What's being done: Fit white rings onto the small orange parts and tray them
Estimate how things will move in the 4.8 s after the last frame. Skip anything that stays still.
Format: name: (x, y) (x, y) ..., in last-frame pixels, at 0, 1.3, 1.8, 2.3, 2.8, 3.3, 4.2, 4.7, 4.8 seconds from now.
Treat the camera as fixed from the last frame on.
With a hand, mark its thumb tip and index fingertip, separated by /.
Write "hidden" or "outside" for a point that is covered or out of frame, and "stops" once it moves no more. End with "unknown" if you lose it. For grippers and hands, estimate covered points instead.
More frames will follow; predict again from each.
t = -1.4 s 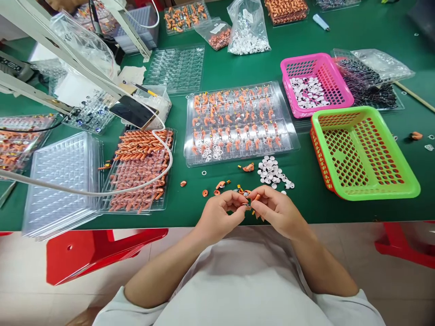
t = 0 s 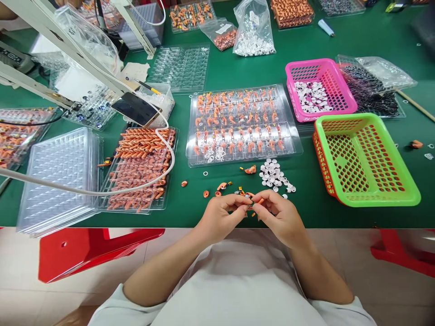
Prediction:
small orange plastic part: (253, 205) (264, 210) (265, 215) (266, 210) (266, 219) (268, 220) (267, 216) (263, 203) (264, 204)
left hand: (247, 207)/(253, 205) (262, 215)/(265, 213) (266, 220)/(262, 216) (261, 205)/(253, 205) (260, 216)/(260, 211) (267, 224)/(272, 216) (267, 215)/(265, 212) (263, 207)/(258, 201) (264, 208)/(261, 200)
right hand: (255, 206)/(252, 204) (266, 212)/(265, 216) (266, 216)/(266, 221) (269, 216)/(262, 202) (269, 213)/(265, 210) (267, 210)/(267, 202) (266, 202)/(268, 200) (266, 208)/(266, 203) (267, 206)/(266, 204)

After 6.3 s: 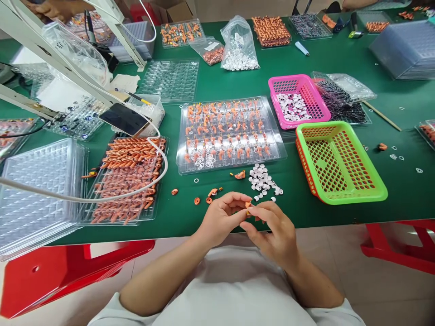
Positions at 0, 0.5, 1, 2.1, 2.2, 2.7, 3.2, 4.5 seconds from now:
left hand: (253, 210)/(250, 203) (253, 209)/(254, 201) (251, 206)/(254, 202) (251, 211)/(256, 203) (252, 212)/(256, 205) (246, 210)/(252, 206) (244, 211)/(250, 208) (244, 199)/(249, 195)
right hand: (248, 225)/(249, 212) (256, 209)/(255, 212) (255, 208)/(254, 210) (255, 207)/(255, 210) (254, 207)/(256, 210) (250, 209)/(251, 212) (249, 210)/(251, 215) (254, 206)/(253, 205)

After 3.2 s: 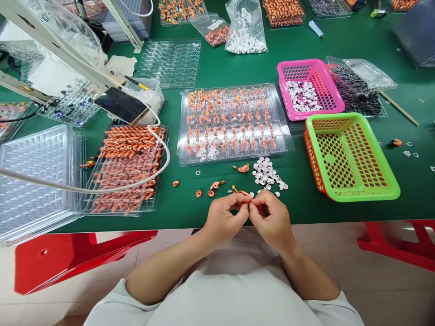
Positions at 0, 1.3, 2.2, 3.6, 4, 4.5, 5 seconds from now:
small orange plastic part: (249, 206) (251, 195) (255, 192) (254, 200) (257, 210) stops
left hand: (247, 206)/(254, 203) (247, 194)/(253, 190) (250, 196)/(256, 188) (252, 202)/(256, 199) (255, 212)/(260, 209) (252, 213)/(260, 211) (250, 214)/(258, 213)
right hand: (252, 205)/(254, 210) (258, 202)/(257, 200) (255, 201)/(256, 196) (258, 205)/(254, 198) (261, 210)/(254, 205) stops

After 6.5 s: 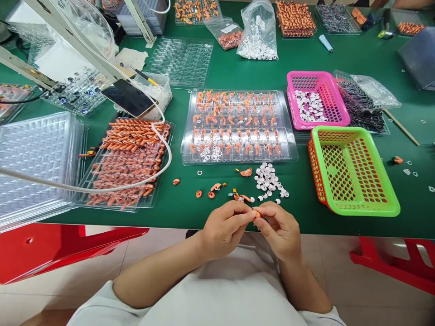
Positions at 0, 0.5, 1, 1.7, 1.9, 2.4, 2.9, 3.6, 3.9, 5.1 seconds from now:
small orange plastic part: (256, 216) (255, 216) (253, 212) (251, 207) (251, 208) (252, 208) (254, 204) (254, 206) (256, 207) (254, 218)
left hand: (247, 219)/(261, 216) (244, 223)/(261, 219) (242, 218)/(259, 216) (248, 209)/(252, 209) (247, 210)/(254, 210) (245, 214)/(257, 212) (249, 208)/(257, 206) (254, 207)/(254, 204) (255, 209)/(258, 207) (255, 220)/(258, 219)
right hand: (257, 221)/(254, 213) (256, 223)/(254, 215) (255, 220)/(252, 214) (252, 217)/(250, 202) (253, 215)/(250, 206) (254, 216)/(250, 210) (256, 209)/(253, 203) (257, 212)/(254, 201) (259, 213)/(255, 203) (259, 223)/(253, 214)

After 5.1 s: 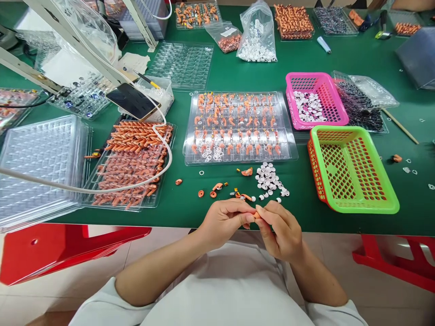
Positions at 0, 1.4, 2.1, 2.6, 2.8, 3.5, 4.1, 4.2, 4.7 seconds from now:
small orange plastic part: (256, 216) (252, 208) stops
left hand: (257, 218)/(259, 217) (253, 209)/(257, 209) (253, 206)/(253, 210) (253, 208)/(255, 207) (254, 208)/(256, 206) (253, 211)/(253, 204) (250, 213)/(256, 210) (250, 212)/(255, 209) (253, 212)/(252, 209)
right hand: (261, 221)/(255, 211) (257, 214)/(248, 202) (257, 214)/(245, 203) (258, 213)/(248, 207) (258, 211)/(252, 208) (258, 209)/(253, 204) (258, 212)/(256, 208) stops

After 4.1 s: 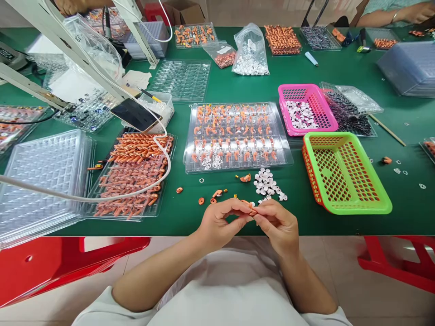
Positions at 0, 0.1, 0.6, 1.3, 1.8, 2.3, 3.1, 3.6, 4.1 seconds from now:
left hand: (249, 218)/(254, 215) (249, 217)/(253, 214) (251, 217)/(251, 213) (249, 210)/(244, 207) (252, 210)/(251, 206) (252, 211)/(252, 207) (250, 209)/(247, 207) (247, 209)/(245, 209) (253, 219)/(250, 207)
right hand: (256, 216)/(255, 213) (257, 217)/(255, 213) (258, 217)/(253, 212) (255, 214)/(254, 208) (260, 214)/(254, 209) (260, 216)/(253, 210) (253, 216)/(251, 202) (250, 216)/(245, 201) (256, 217)/(250, 203)

